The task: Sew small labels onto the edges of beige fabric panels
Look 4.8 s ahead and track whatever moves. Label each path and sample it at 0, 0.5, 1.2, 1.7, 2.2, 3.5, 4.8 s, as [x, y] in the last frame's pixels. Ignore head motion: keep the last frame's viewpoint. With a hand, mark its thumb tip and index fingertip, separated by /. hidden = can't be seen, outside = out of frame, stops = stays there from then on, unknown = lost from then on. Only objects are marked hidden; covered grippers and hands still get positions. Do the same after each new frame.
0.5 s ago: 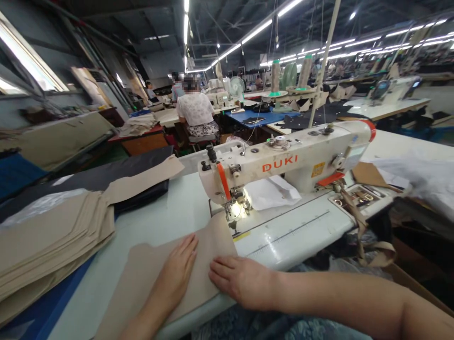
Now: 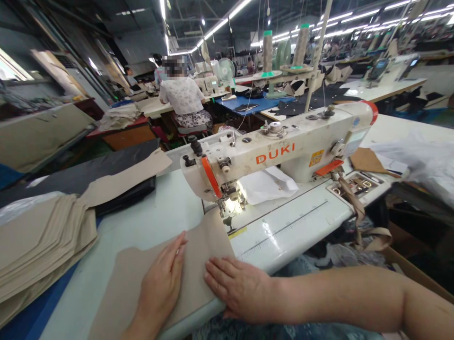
beige fabric panel: [169, 280] [178, 277] [170, 281] [170, 284] [177, 270] [179, 265] [146, 295]
left hand: [181, 253]/[183, 236] [164, 240]/[172, 244] [178, 238]/[181, 236] [182, 240]/[186, 242] [196, 225]/[198, 224] [192, 226]/[194, 220] [231, 242]/[233, 243]
right hand: [218, 320]/[205, 277] [217, 318]/[205, 278] [240, 246]/[218, 241] [263, 218]/[228, 230] [274, 208]/[245, 212] [267, 184]/[270, 181] [243, 227]/[243, 222]

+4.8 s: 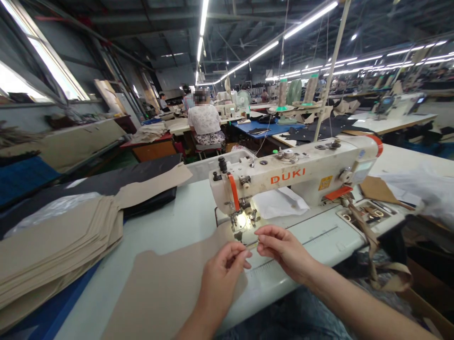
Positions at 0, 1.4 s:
small label: [254, 244] [241, 258]
left hand: [245, 252]/[246, 254] [234, 263]/[240, 262]
right hand: [258, 237]/[257, 235] [239, 261]/[239, 259]

